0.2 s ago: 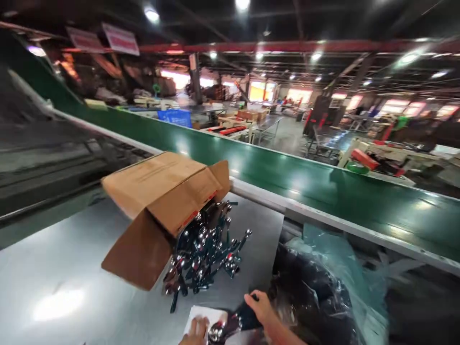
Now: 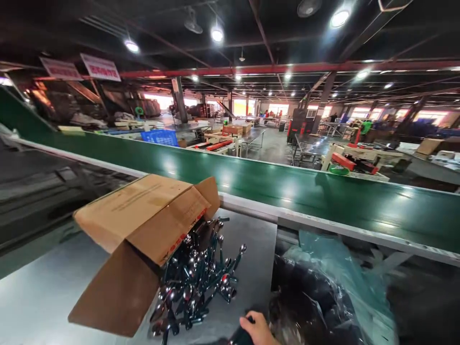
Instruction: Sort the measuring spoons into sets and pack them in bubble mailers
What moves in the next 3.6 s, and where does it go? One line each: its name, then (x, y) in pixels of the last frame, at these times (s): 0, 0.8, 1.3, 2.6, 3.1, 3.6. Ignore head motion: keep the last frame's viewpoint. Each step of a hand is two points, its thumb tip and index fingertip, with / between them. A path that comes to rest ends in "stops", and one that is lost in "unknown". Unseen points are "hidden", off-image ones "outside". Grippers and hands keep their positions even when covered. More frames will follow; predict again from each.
bunch of dark-handled spoons: (242, 335) outside outside hidden hidden hidden
right hand: (236, 314)/(246, 325) outside outside outside (285, 330)/(292, 338) outside

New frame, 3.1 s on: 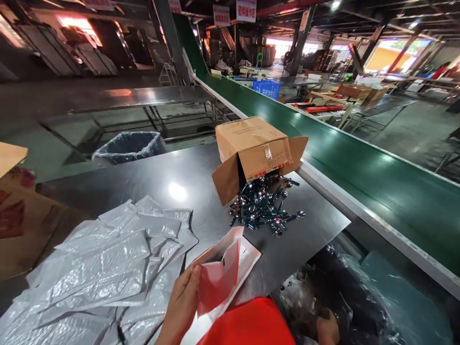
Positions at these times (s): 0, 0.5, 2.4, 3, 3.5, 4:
white bubble mailer: (228, 278) (229, 278) (143, 244) stops
open cardboard box of spoons: (255, 151) (255, 151) (250, 142) (248, 142) (250, 134) (252, 132)
right hand: (315, 301)/(319, 311) (242, 256)/(241, 261) (259, 183)/(262, 178) (244, 140)/(240, 140) (274, 159)/(272, 157) (273, 166)/(273, 168)

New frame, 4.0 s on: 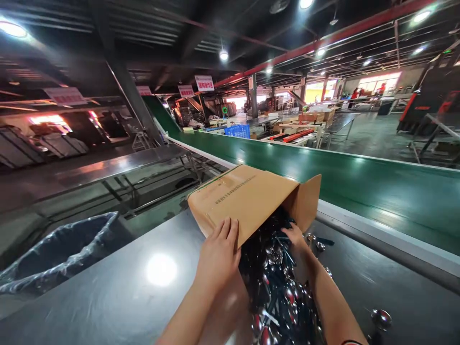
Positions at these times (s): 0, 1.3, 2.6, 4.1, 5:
open cardboard box of spoons: (244, 206) (244, 220) (282, 304) stops
right hand: (281, 224)/(282, 226) (332, 271)/(324, 263) unknown

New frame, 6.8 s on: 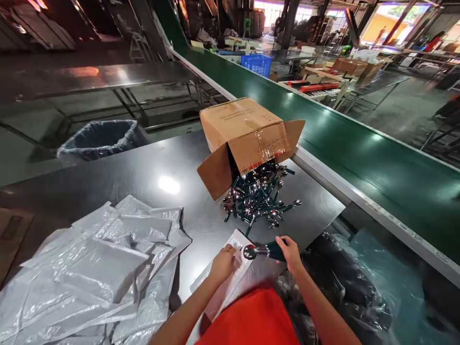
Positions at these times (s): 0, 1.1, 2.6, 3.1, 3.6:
bunch of dark-handled spoons: (264, 251) (249, 251) hidden hidden hidden
white bubble mailer: (226, 273) (229, 284) (238, 300) (211, 276) (231, 286)
left hand: (236, 254)/(240, 253) (232, 261)/(237, 266) (228, 282)/(240, 270) (193, 276)/(205, 263) unknown
right hand: (274, 236)/(276, 242) (258, 254)/(257, 250) (222, 286)/(224, 287) (325, 263)/(328, 273) (259, 261)/(252, 242)

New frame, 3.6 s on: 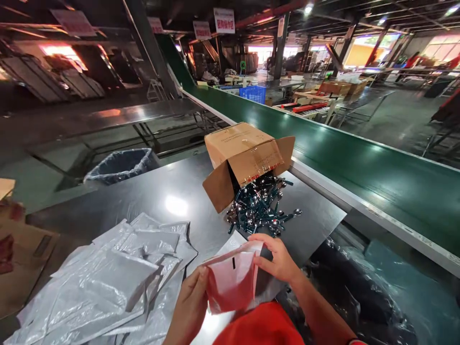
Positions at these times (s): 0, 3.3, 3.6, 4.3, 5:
white bubble mailer: (231, 278) (118, 268) stops
bunch of dark-handled spoons: hidden (243, 258) (231, 254) (224, 264) (208, 261)
right hand: (255, 255)/(249, 241) (246, 231)/(251, 224) (256, 233)/(254, 221) (254, 225)/(250, 220) (264, 217)/(262, 217)

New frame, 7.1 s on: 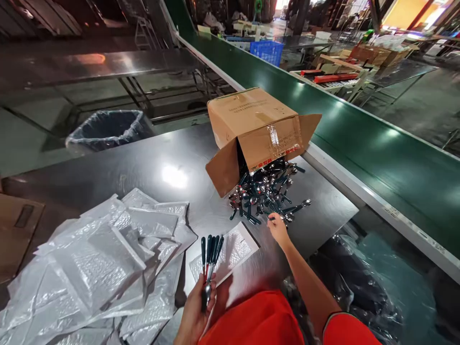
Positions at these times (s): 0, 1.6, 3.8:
bunch of dark-handled spoons: (209, 265) (211, 268) (211, 275)
left hand: (206, 274)/(214, 274) (208, 273)/(212, 280) (209, 278)/(213, 285)
right hand: (267, 217)/(265, 217) (297, 210)/(302, 213) (270, 212)/(272, 211)

